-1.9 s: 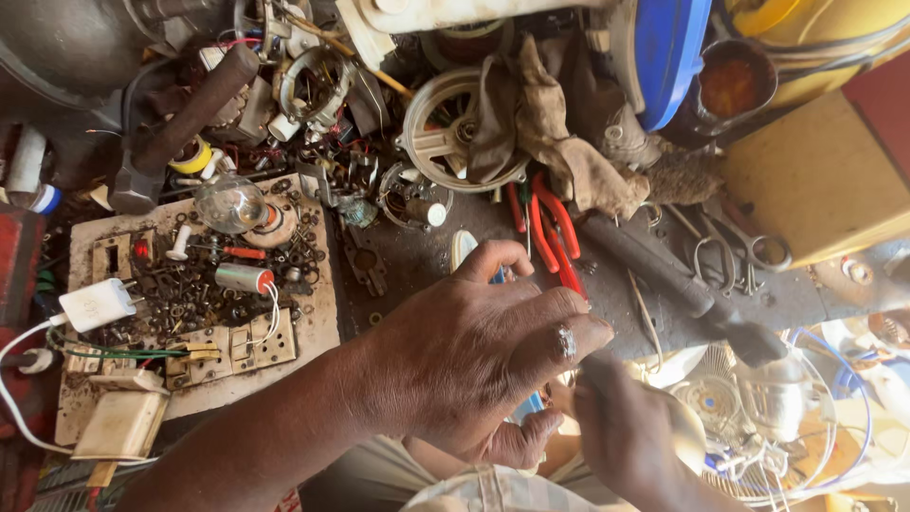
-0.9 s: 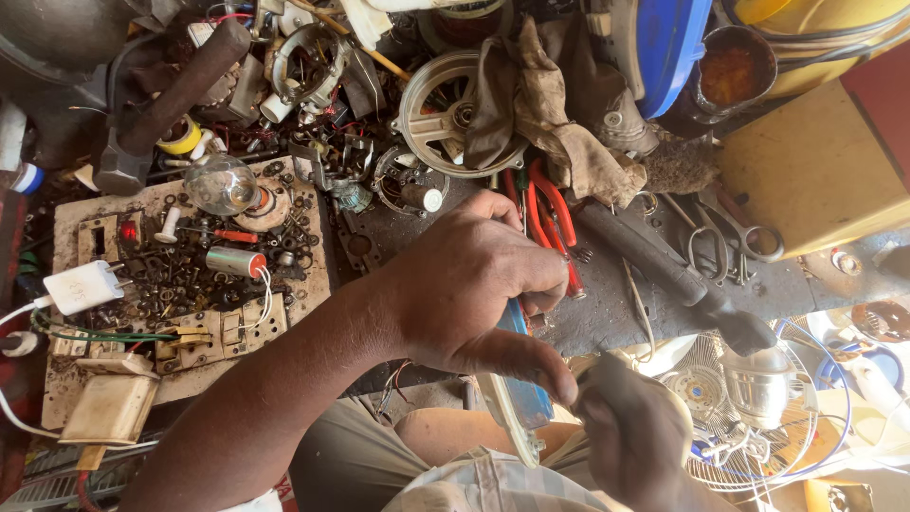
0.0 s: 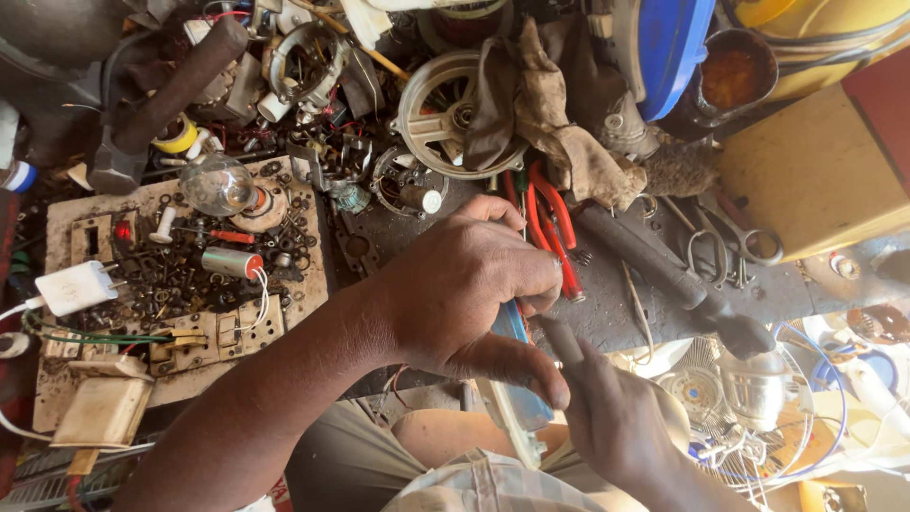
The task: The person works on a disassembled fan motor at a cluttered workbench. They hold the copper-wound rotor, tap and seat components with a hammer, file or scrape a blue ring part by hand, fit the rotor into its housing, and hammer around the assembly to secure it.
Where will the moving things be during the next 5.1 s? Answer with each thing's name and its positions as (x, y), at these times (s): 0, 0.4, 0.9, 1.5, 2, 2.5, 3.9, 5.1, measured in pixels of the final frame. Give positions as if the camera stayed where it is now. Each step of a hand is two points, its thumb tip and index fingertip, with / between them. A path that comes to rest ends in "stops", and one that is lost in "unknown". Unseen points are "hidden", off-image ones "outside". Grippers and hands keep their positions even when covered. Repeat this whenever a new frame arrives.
copper-wound fan motor in blue and white housing: (512, 373) (507, 349) (486, 370) (537, 436) (521, 402) (527, 413) (516, 405) (512, 394)
dark metal bar: (564, 348) (659, 397) (643, 376) (643, 448) (615, 439) (616, 448) (610, 445) (611, 438)
left hand: (555, 417)/(515, 314) (482, 332)/(511, 282) (383, 317)/(448, 290) outside/(519, 401) outside/(475, 359) outside/(501, 373) outside/(486, 362) (502, 478)/(492, 344)
right hand: (577, 422)/(593, 405) (596, 390)/(601, 386) (626, 405)/(628, 400) (647, 464)/(649, 436) (590, 430)/(596, 396) (573, 447)/(581, 449) (587, 433)/(582, 417) (587, 424)/(572, 415)

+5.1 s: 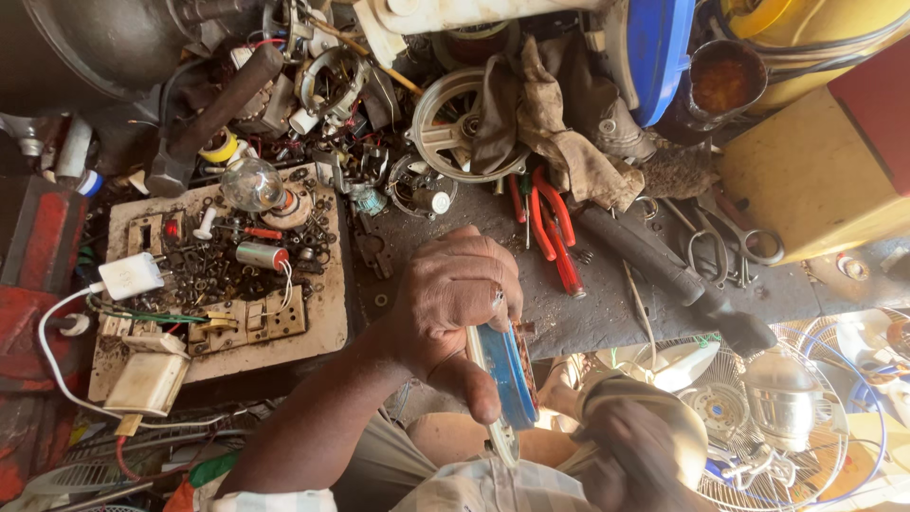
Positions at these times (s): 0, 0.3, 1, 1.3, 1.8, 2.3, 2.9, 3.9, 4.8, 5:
copper-wound fan motor in blue and white housing: (503, 367) (502, 362) (505, 358) (503, 359) (504, 360) (506, 359) (480, 349) (502, 362) stops
dark metal bar: (614, 434) (636, 450) (618, 442) (609, 444) (645, 446) (562, 341) (634, 398) (552, 340) (599, 411) (653, 443)
left hand: (488, 437)/(489, 326) (492, 432)/(485, 323) (497, 430)/(492, 326) (496, 424)/(489, 320) (496, 416)/(493, 321) (493, 421)/(492, 327) (437, 326)/(491, 289) (498, 452)/(491, 321) (500, 457)/(490, 328) (502, 454)/(492, 330)
right hand: (591, 421)/(576, 411) (581, 426)/(581, 416) (572, 418)/(571, 405) (572, 420)/(575, 411) (588, 414)/(593, 402) (575, 399)/(591, 376) (599, 403)/(591, 416) (573, 389)/(576, 383) (572, 401)/(581, 378) (592, 409)/(592, 398)

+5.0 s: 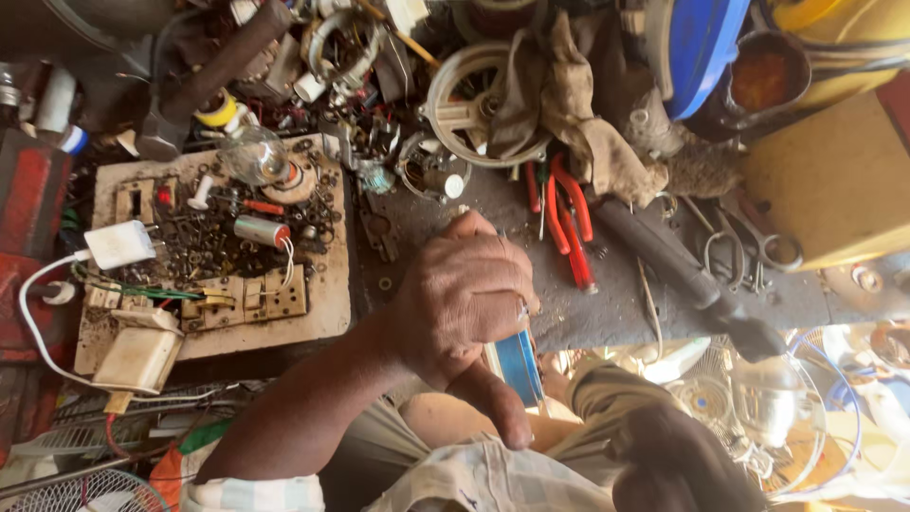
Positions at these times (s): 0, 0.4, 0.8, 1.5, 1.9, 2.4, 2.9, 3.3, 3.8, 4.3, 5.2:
copper-wound fan motor in blue and white housing: (513, 361) (519, 356) (517, 373) (521, 378) (522, 382) (522, 379) (522, 380) (523, 381) (498, 347) (516, 364) (514, 359)
dark metal bar: (647, 438) (646, 429) (596, 367) (590, 333) (637, 423) (568, 338) (639, 434) (593, 395) (640, 346) (608, 409) (634, 431)
left hand: (512, 455)/(505, 326) (505, 427)/(527, 300) (489, 483)/(502, 334) (520, 507)/(499, 357) outside/(499, 359) (521, 500)/(499, 353) (522, 505)/(493, 357) (528, 504)/(493, 360) (453, 333)/(502, 278) (504, 489)/(526, 331) (507, 473)/(521, 324)
right hand: (588, 401)/(590, 390) (615, 411)/(612, 388) (595, 393)/(597, 385) (579, 391)/(588, 383) (583, 401)/(588, 383) (587, 397)/(589, 383) (581, 407)/(586, 397) (580, 393)/(586, 387) (617, 376)/(621, 350) (576, 416)/(572, 397) (575, 381)/(576, 384)

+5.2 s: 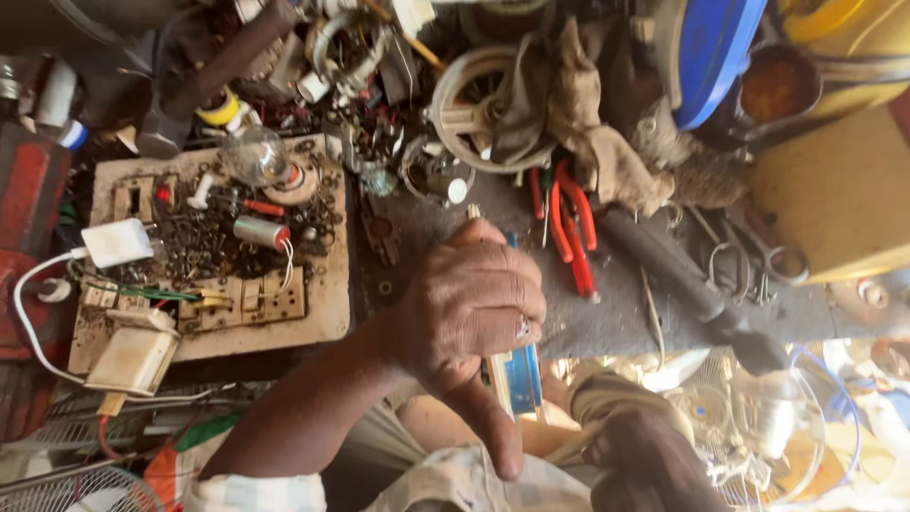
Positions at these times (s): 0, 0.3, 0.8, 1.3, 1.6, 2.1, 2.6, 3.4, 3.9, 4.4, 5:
copper-wound fan motor in blue and white housing: (515, 370) (514, 371) (519, 371) (505, 363) (505, 362) (503, 360) (512, 357) (515, 378) (517, 382) (495, 307) (493, 307)
dark metal bar: (633, 441) (638, 449) (582, 328) (588, 369) (585, 397) (640, 433) (566, 319) (592, 347) (617, 421) (667, 468) (653, 426)
left hand: (505, 487)/(523, 334) (506, 485)/(521, 335) (506, 489)/(518, 338) (469, 441)/(495, 311) (494, 473)/(498, 327) (501, 469)/(503, 327) (507, 469)/(503, 329) (515, 492)/(504, 353) (518, 493)/(502, 359) outside/(511, 395) outside/(511, 398)
right hand: (574, 388)/(575, 392) (571, 396)/(576, 379) (576, 389)/(583, 364) (580, 397)/(583, 393) (567, 382)/(572, 375) (580, 396)/(583, 387) (579, 396)/(579, 382) (588, 399)/(597, 380) (579, 395)/(583, 384) (624, 470)/(623, 456) (610, 413)/(609, 386)

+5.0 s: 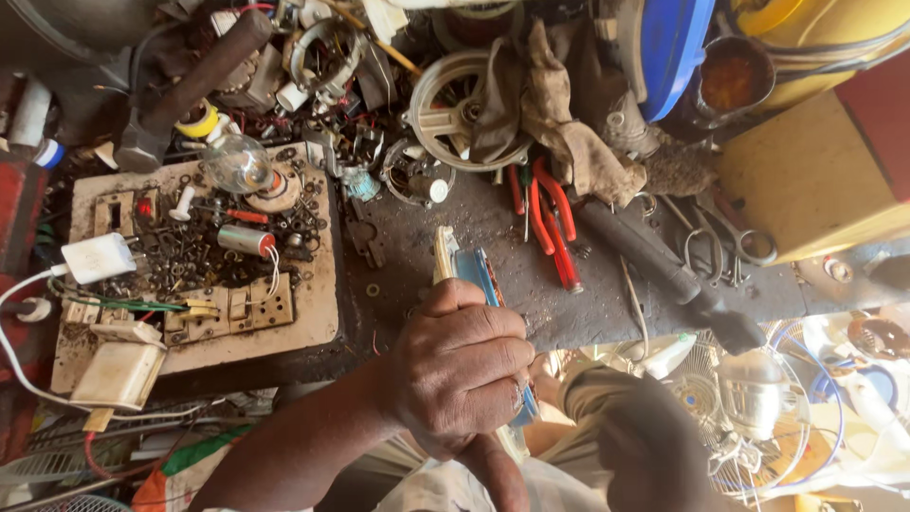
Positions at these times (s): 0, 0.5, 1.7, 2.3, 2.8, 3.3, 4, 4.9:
copper-wound fan motor in blue and white housing: (478, 299) (477, 286) (436, 258) (449, 257) (454, 258) stops
dark metal bar: (643, 412) (552, 338) (671, 236) stops
left hand: outside/(500, 387) outside/(498, 381) (437, 191)/(425, 124) (403, 218)/(395, 184) (411, 217)/(403, 180) (421, 217)/(411, 175) (426, 220)/(415, 176) (427, 222)/(414, 176)
right hand: (601, 403)/(598, 378) (582, 398)/(580, 374) (548, 296)/(553, 257) (521, 281)/(546, 221) (582, 244)/(587, 227) (532, 287)/(540, 258) (472, 292)/(461, 269) (472, 283)/(466, 265)

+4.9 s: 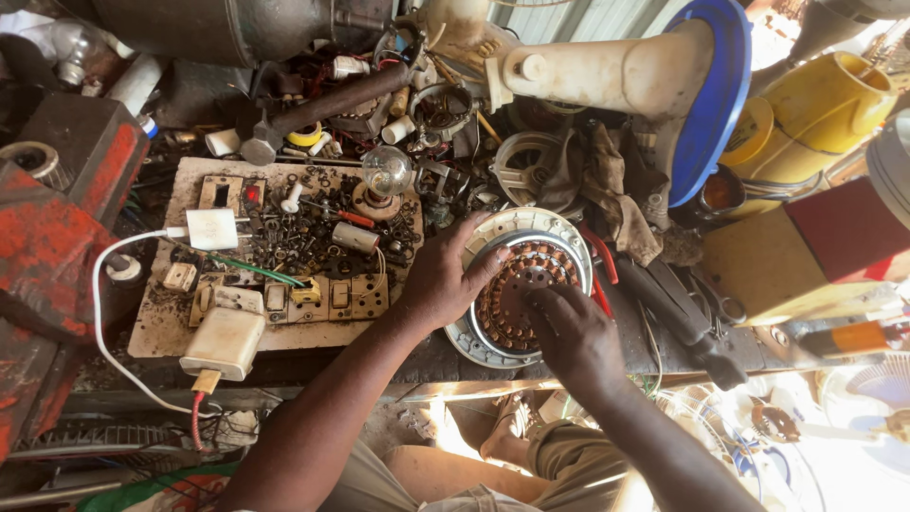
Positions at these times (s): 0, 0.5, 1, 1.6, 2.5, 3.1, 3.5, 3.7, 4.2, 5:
copper-wound fan motor in blue and white housing: (518, 290) (514, 288) (516, 285) (510, 288) (529, 285) (553, 283) (638, 288) stops
round spoked metal motor cover: (532, 168) (532, 168) (532, 168) (532, 168) (533, 169) (580, 161) (755, 235) (690, 327) (513, 303) (510, 304)
left hand: (503, 252)/(490, 215) (510, 249)/(493, 209) (509, 255)/(490, 217) (511, 249)/(492, 208) (482, 239)/(480, 211) (463, 224)/(469, 213) (477, 249)/(454, 192) (543, 391)/(524, 296) (464, 323)/(458, 301) (468, 312)/(443, 295)
right hand: (530, 310)/(530, 293) (548, 312)/(528, 295) (546, 316)/(527, 299) (550, 312)/(539, 292) (541, 224)/(521, 197) (627, 173)/(636, 147) (822, 259)/(831, 234) (733, 324)/(742, 300) (572, 292)/(576, 265) (569, 286)/(577, 265)

